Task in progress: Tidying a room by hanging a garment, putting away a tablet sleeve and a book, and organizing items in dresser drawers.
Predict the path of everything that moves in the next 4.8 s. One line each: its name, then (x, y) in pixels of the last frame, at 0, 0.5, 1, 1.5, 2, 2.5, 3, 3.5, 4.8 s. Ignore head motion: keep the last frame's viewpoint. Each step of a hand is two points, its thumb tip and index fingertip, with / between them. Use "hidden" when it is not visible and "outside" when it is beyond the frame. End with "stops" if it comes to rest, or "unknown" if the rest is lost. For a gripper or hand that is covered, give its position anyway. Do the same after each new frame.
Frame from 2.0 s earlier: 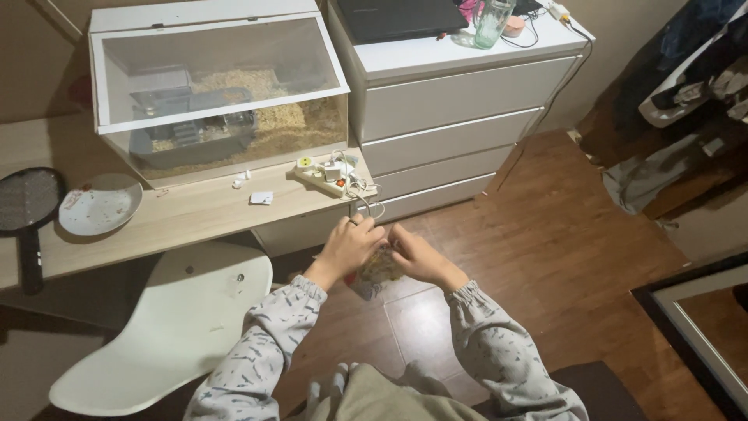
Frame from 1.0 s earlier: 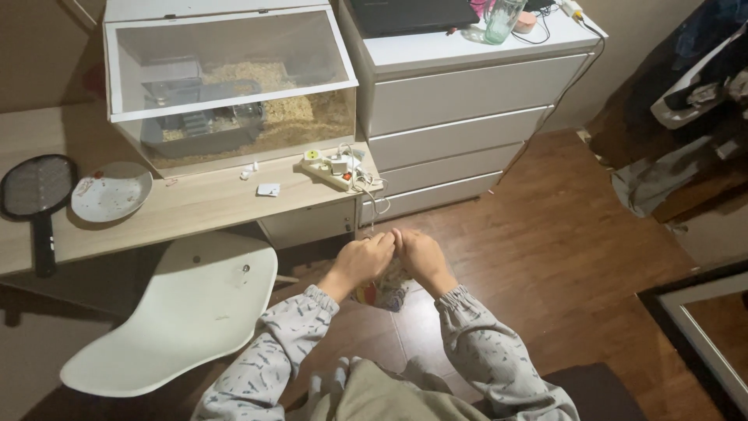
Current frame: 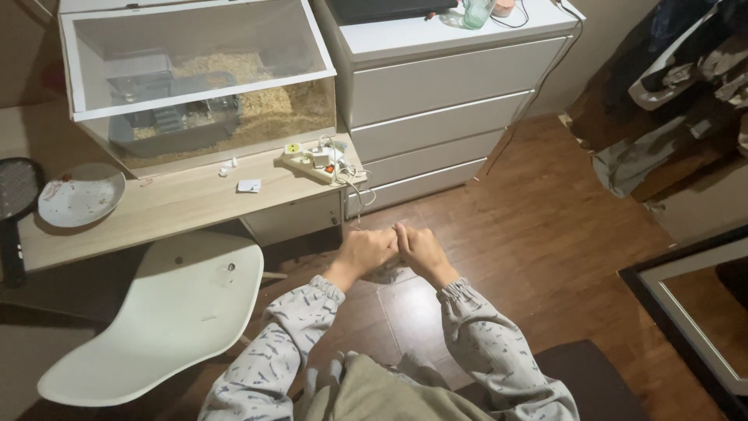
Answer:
colorful plastic food bag: (385, 271) (383, 272) (386, 268) (392, 277) (383, 273) (380, 275) (390, 274) (393, 261) (403, 284)
left hand: (396, 241)/(388, 243) (392, 235)/(384, 236) (389, 237)/(378, 245) (397, 244)/(389, 241) (380, 234)/(372, 236) (386, 248)/(376, 243) (395, 262)/(393, 238) (395, 258)/(393, 238) (415, 258)/(408, 248)
right hand: (397, 225)/(400, 240) (398, 230)/(401, 245) (402, 232)/(403, 246) (401, 233)/(403, 247) (393, 255)/(390, 238) (392, 247)/(393, 251) (401, 234)/(404, 242) (398, 236)/(401, 236) (416, 232)/(425, 243)

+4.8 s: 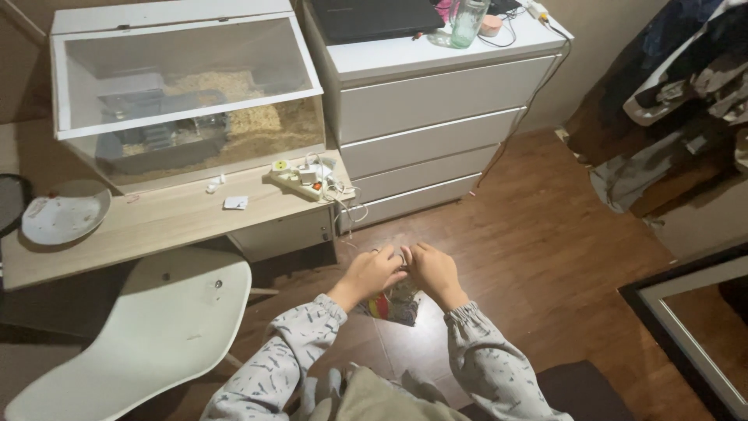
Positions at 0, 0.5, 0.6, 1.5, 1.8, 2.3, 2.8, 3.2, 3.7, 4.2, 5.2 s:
colorful plastic food bag: (393, 302) (428, 303) (440, 298) (501, 205) (505, 171) (497, 129) (477, 116) (467, 113) (454, 136) (440, 157) (436, 123)
white drawer with pouches and plastic tub: (409, 202) (409, 202) (409, 202) (409, 202) (409, 202) (409, 202) (409, 202) (409, 202) (409, 202) (409, 202) (424, 124)
left hand: (404, 275)/(396, 265) (443, 277)/(428, 269) (456, 271)/(439, 264) (514, 182)/(498, 179) (514, 148)/(499, 146) (507, 104)/(489, 107) (481, 94)/(465, 98) (468, 92)/(455, 97) (456, 125)/(447, 126) (435, 141)/(430, 143) (416, 115)/(412, 110)
right hand: (403, 249)/(413, 260) (442, 252)/(449, 262) (454, 248)/(462, 259) (510, 165)/(518, 176) (510, 131)/(517, 142) (497, 91)/(503, 101) (472, 80)/(479, 89) (463, 81)/(469, 90) (452, 116)/(452, 120) (436, 152)/(437, 150) (440, 122)/(443, 114)

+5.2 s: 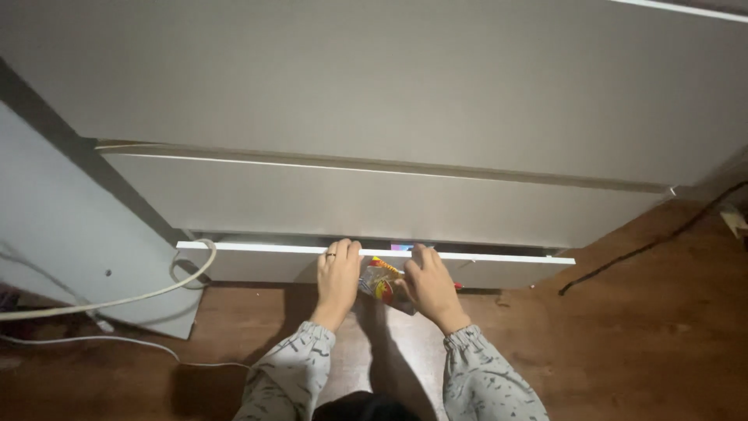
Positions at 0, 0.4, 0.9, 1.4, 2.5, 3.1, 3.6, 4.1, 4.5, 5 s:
colorful plastic food bag: (387, 285) (379, 280) (379, 282) (378, 271) (368, 207) (364, 191) (362, 195) (362, 195) (362, 195) hidden
white drawer with pouches and plastic tub: (376, 268) (373, 272) (370, 268) (364, 259) (364, 259) (364, 259) (364, 259) (375, 255) (371, 257) (362, 249)
left hand: (362, 255)/(357, 244) (359, 259)/(355, 248) (359, 261)/(355, 251) (345, 247)/(346, 244) (372, 237)/(382, 213) (364, 211)/(369, 208) (346, 229)/(348, 218) (359, 249)/(358, 227) (355, 248)/(354, 221) (328, 237)/(351, 217)
right hand: (398, 280)/(408, 268) (398, 277)/(405, 265) (398, 275)/(407, 265) (405, 251)/(420, 256) (404, 213)/(419, 207) (394, 215)/(394, 203) (396, 216)/(395, 212) (408, 254)/(414, 239) (403, 247)/(414, 233) (400, 232)/(406, 229)

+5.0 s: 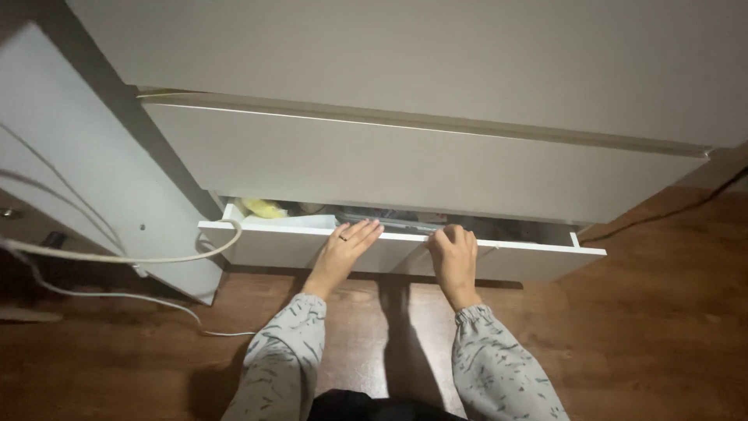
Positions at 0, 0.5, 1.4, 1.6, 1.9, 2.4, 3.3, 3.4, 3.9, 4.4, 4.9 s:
white drawer with pouches and plastic tub: (397, 254) (397, 249) (408, 248) (407, 248) (410, 245) (533, 255) stops
left hand: (356, 243)/(380, 224) (360, 241)/(380, 218) (351, 243)/(384, 219) (347, 249)/(381, 221) (352, 245)/(380, 218) (363, 253)/(378, 229) (314, 208)/(310, 176) (304, 208)/(299, 176) (191, 237)/(169, 188) (227, 222)/(200, 168) (480, 187)/(481, 136)
right hand: (427, 243)/(434, 240) (426, 237)/(434, 229) (441, 236)/(441, 231) (440, 237)/(441, 233) (447, 242)/(445, 229) (423, 244)/(418, 232) (332, 203)/(328, 183) (329, 207)/(326, 189) (209, 205)/(208, 194) (246, 213)/(238, 201) (499, 177)/(488, 173)

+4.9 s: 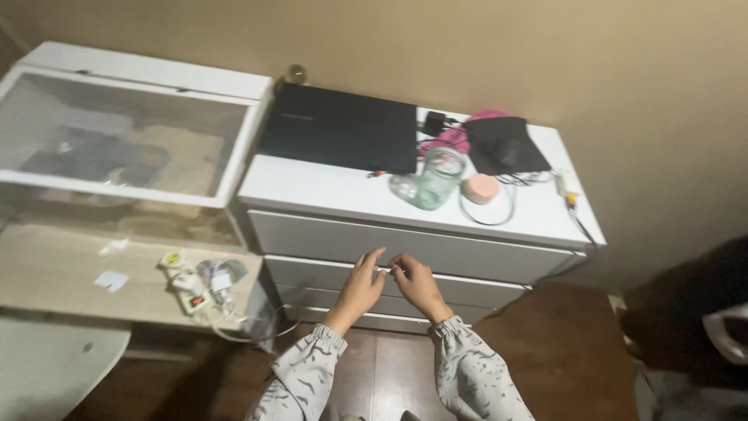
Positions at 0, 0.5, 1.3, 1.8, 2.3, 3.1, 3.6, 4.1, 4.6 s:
white drawer with cosmetics: (409, 249) (409, 249) (409, 249) (409, 249) (410, 223) (416, 231) (425, 234) (422, 238) (415, 240)
round pink container: (480, 188) (480, 188) (492, 203) (479, 213) (450, 242) (458, 247) (466, 254) (478, 250) (493, 252)
left hand: (384, 273)/(383, 248) (458, 243)/(462, 227) (488, 209)/(488, 188) (469, 210)/(472, 191) (433, 227)/(437, 213) (440, 231)/(444, 223) (447, 238)/(447, 232) (456, 237)/(452, 236) (494, 250)/(489, 236)
right hand: (394, 266)/(391, 263) (486, 224)/(486, 217) (490, 211)/(507, 182) (475, 220)/(494, 193) (450, 253)/(461, 221) (456, 256)/(469, 225) (462, 263)/(477, 231) (472, 258)/(487, 231) (491, 259)/(513, 226)

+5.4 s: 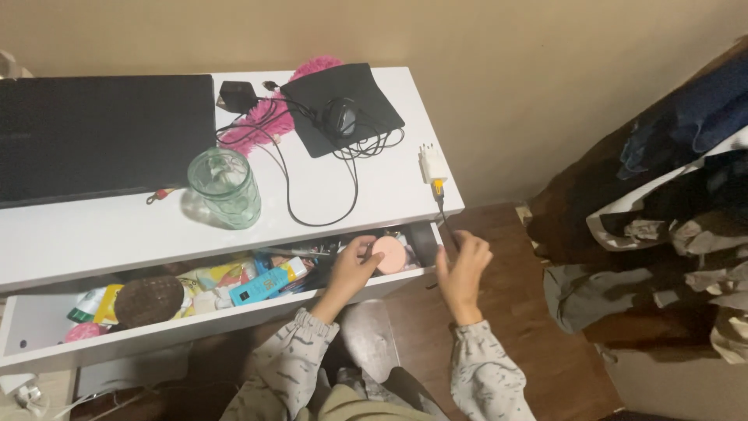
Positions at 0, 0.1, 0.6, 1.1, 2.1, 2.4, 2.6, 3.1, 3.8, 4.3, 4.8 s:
white drawer with cosmetics: (228, 325) (228, 325) (228, 325) (228, 325) (189, 294) (193, 302) (202, 302) (226, 304) stops
round pink container: (388, 254) (392, 252) (397, 259) (390, 237) (380, 224) (383, 227) (384, 232) (371, 228) (378, 261) (378, 263) (389, 265)
white charger with yellow plug and black cable: (432, 166) (431, 164) (399, 179) (365, 160) (382, 77) stops
left hand: (382, 255)/(373, 239) (384, 252)/(375, 236) (392, 260)/(386, 244) (382, 238)/(375, 222) (368, 220)/(362, 215) (371, 228)/(362, 221) (374, 233)/(364, 225) (362, 231)/(355, 221) (370, 262)/(360, 254) (369, 261)/(363, 253) (363, 218)/(361, 210)
right hand: (444, 247)/(459, 231) (454, 249)/(459, 238) (460, 247)/(454, 225) (420, 195)/(416, 174) (379, 235)/(367, 205) (382, 239)/(370, 211) (383, 237)/(369, 220) (377, 222)/(363, 209) (374, 247)/(368, 235) (374, 250)/(371, 251) (388, 183)/(380, 174)

